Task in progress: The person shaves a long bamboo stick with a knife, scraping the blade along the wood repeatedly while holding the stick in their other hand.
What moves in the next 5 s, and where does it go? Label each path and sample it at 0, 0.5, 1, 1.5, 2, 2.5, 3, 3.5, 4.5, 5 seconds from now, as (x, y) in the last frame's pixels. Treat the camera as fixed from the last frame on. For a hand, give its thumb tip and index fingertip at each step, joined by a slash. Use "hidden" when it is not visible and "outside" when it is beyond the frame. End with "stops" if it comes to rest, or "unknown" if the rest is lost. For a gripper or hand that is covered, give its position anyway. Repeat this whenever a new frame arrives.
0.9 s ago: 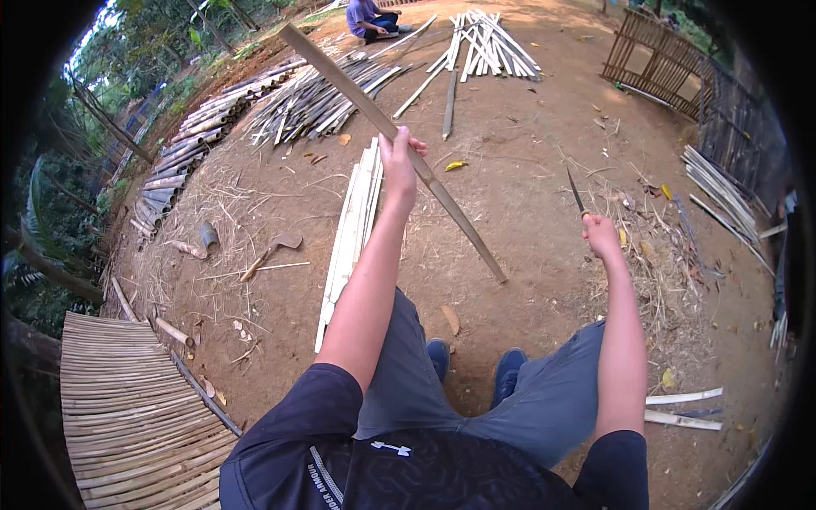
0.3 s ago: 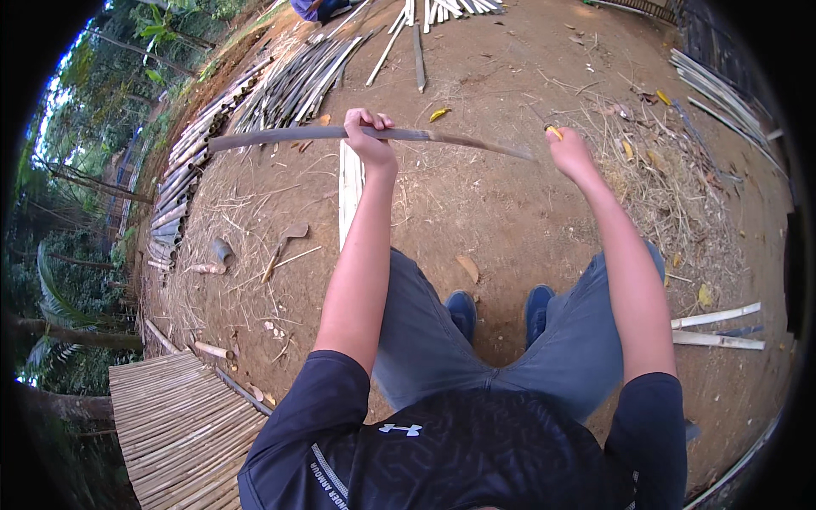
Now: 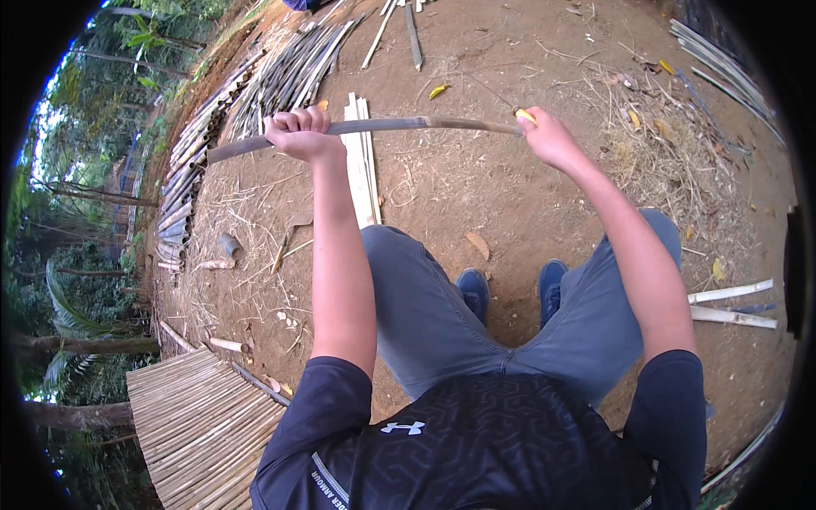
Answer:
long bamboo strip: (380, 124) (381, 137) (393, 130) (395, 130) (390, 126) (429, 95) (384, 83) (341, 73) (356, 84) (495, 50)
yellow-handled knife: (513, 108) (444, 149) (425, 150) (455, 144) (509, 122) (537, 74) (516, 90) (528, 72) (519, 81) (547, 52)
left hand: (271, 120)/(291, 132) (281, 131)/(300, 146) (276, 133)/(294, 143) (281, 130)/(300, 137) (290, 116)/(309, 129) (344, 47)/(365, 76) (265, 43)/(306, 62) (250, 78)/(278, 63) (278, 75)/(281, 81) (476, 121)/(470, 115)
right hand: (519, 120)/(525, 126) (452, 160)/(453, 169) (444, 168)/(447, 173) (464, 160)/(466, 161) (509, 135)/(510, 150) (513, 121)/(526, 105) (497, 143)/(509, 116) (506, 123)/(519, 101) (504, 127)/(515, 109) (524, 79)/(535, 71)

